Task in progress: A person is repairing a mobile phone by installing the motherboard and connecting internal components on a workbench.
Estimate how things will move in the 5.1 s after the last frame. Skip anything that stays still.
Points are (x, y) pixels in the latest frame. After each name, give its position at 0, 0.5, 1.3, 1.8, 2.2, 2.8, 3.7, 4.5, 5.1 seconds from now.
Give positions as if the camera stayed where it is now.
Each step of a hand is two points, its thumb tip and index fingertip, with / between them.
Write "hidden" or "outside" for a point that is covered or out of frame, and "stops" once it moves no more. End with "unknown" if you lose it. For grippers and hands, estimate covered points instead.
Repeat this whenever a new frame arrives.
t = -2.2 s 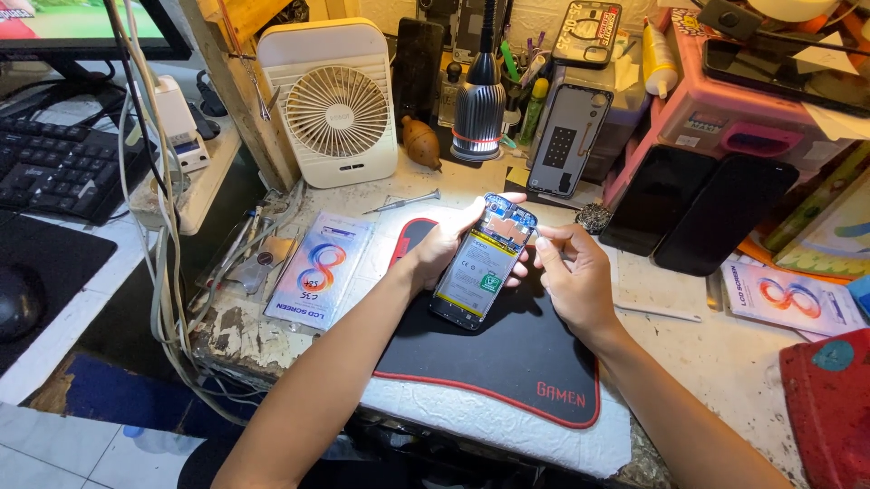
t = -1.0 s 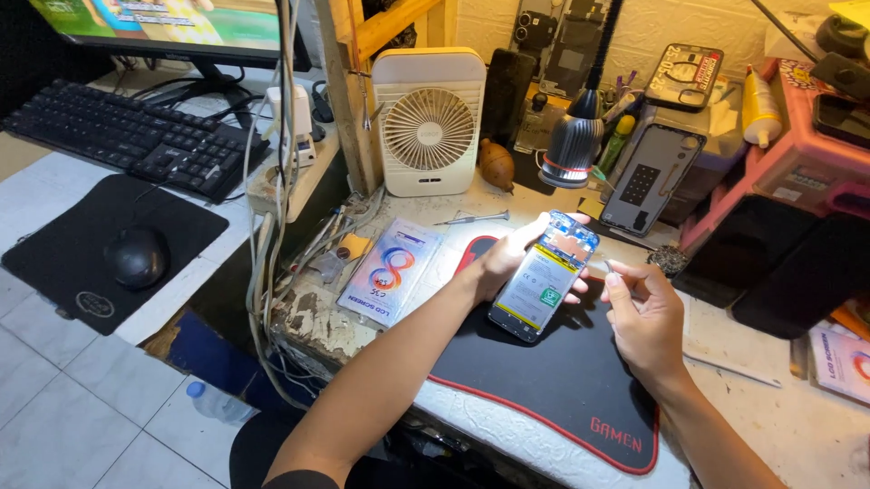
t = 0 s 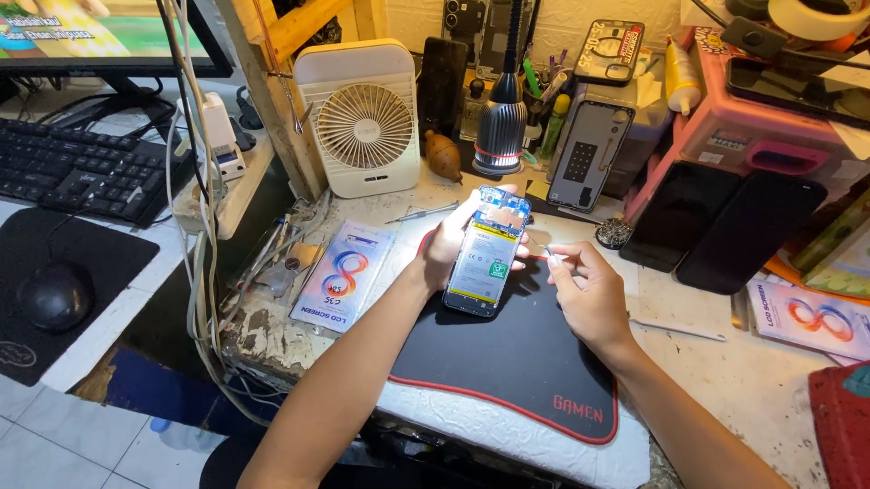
opened phone body with battery: (487, 254) (488, 253) (493, 256) (496, 262) (515, 281) (520, 275) (524, 291) (529, 285) (531, 294)
blue phone motherboard: (502, 212) (504, 212) (511, 216) (509, 219) (535, 236) (533, 231) (509, 246) (518, 243) (512, 256)
metal tweezers: (549, 258) (550, 274) (552, 277) (571, 255) (577, 253) (535, 231) (480, 202) (490, 229) (477, 237)
left hand: (479, 190)/(526, 196) (483, 190)/(526, 191) (491, 195)/(535, 195) (499, 201)/(538, 230) (509, 211)/(546, 248) (501, 200)/(545, 206) (485, 213)/(484, 198) (488, 236)/(489, 229) (480, 245)/(481, 236)
right hand: (558, 260)/(553, 249) (540, 271)/(536, 254) (535, 270)/(530, 259) (574, 264)/(567, 243) (561, 262)/(565, 248) (547, 263)/(537, 261) (536, 269)/(527, 273) (527, 281)/(534, 264) (527, 291)/(533, 273)

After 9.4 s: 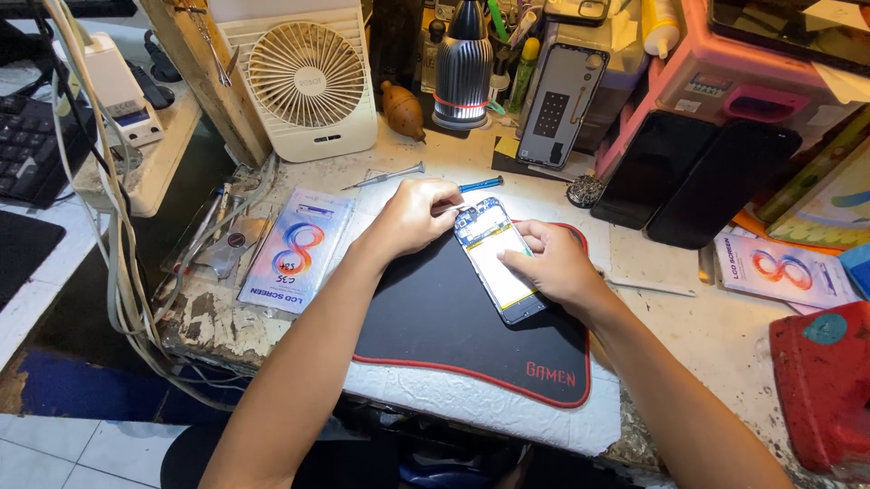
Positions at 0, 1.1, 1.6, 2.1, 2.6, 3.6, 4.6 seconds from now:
metal tweezers: (450, 206) (447, 206) (445, 206) (445, 208) (444, 207) (432, 190) (379, 191)
left hand: (453, 211)/(462, 209) (453, 209)/(462, 206) (452, 212)/(460, 207) (452, 212)/(459, 207) (450, 212)/(458, 206) (435, 195)/(438, 192) (485, 231)/(486, 183)
right hand: (496, 259)/(500, 235) (497, 261)/(498, 237) (498, 262)/(499, 235) (498, 262)/(493, 221) (499, 262)/(501, 220) (500, 263)/(504, 217) (502, 260)/(515, 207)

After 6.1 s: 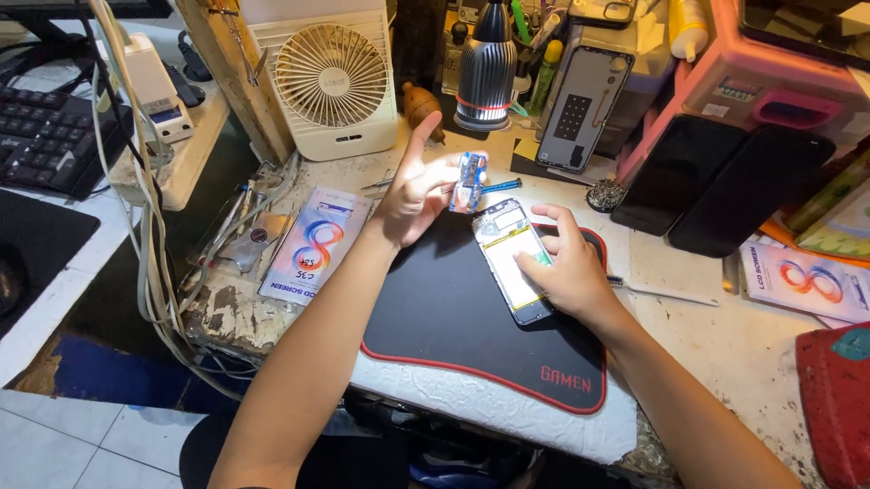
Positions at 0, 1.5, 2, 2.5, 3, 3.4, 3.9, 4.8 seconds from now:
opened phone body with battery: (514, 261) (513, 262) (513, 262) (500, 288) (473, 284) (473, 287) (488, 292) (488, 292)
blue phone motherboard: (469, 182) (458, 180) (462, 178) (445, 174) (454, 180) (467, 193) (481, 215) (491, 214)
left hand: (458, 172)/(439, 112) (444, 158)/(455, 118) (445, 156)/(458, 129) (434, 146)/(440, 151) (448, 165)/(449, 156) (463, 179)/(471, 175) (480, 201)/(488, 194) (487, 198)/(495, 189)
right hand: (519, 261)/(532, 214) (517, 263)/(527, 217) (516, 263)/(529, 216) (504, 282)/(497, 237) (483, 319)/(479, 242) (484, 303)/(478, 244) (506, 251)/(504, 210) (513, 237)/(502, 208)

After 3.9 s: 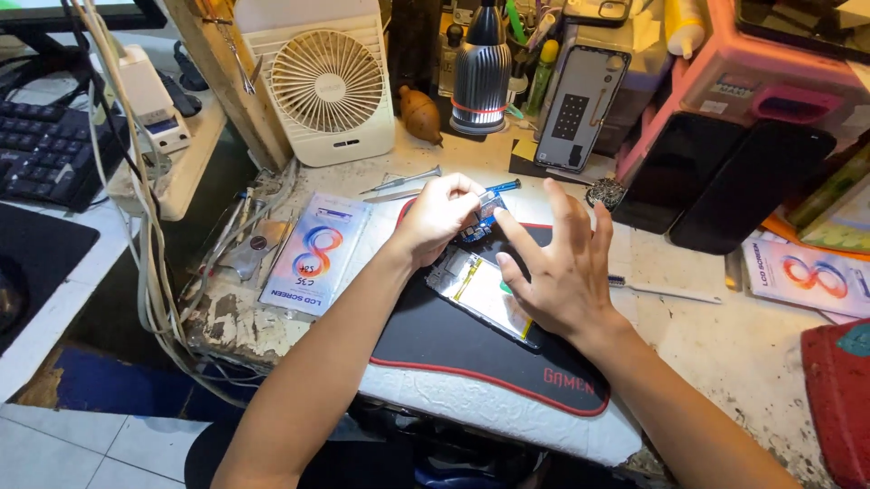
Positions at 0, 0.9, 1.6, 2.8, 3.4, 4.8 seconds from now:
blue phone motherboard: (481, 217) (490, 216) (496, 212) stops
right hand: (506, 254)/(504, 212) (513, 240)/(501, 210) (548, 222)/(538, 188) (532, 234)/(531, 197) (517, 248)/(507, 207) (510, 245)/(502, 213)

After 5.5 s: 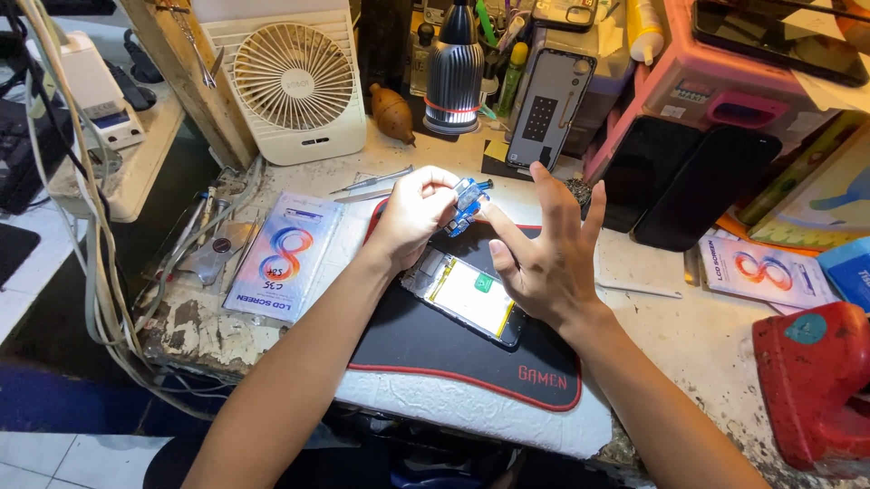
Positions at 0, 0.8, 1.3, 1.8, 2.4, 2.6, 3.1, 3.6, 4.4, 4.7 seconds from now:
left hand: (455, 196)/(461, 186) (463, 200)/(469, 189) (461, 201)/(469, 190) (463, 202)/(470, 190) (469, 204)/(475, 192) (468, 206)/(474, 194) (471, 209)/(476, 198) (464, 204)/(469, 194) stops
right hand: (497, 244)/(489, 210) (495, 235)/(487, 198) (484, 241)/(482, 211) (483, 247)/(477, 214) (483, 244)/(478, 208) (488, 245)/(488, 204) (493, 242)/(490, 198) (492, 251)/(487, 202) (476, 256)/(470, 216) (479, 260)/(477, 223)

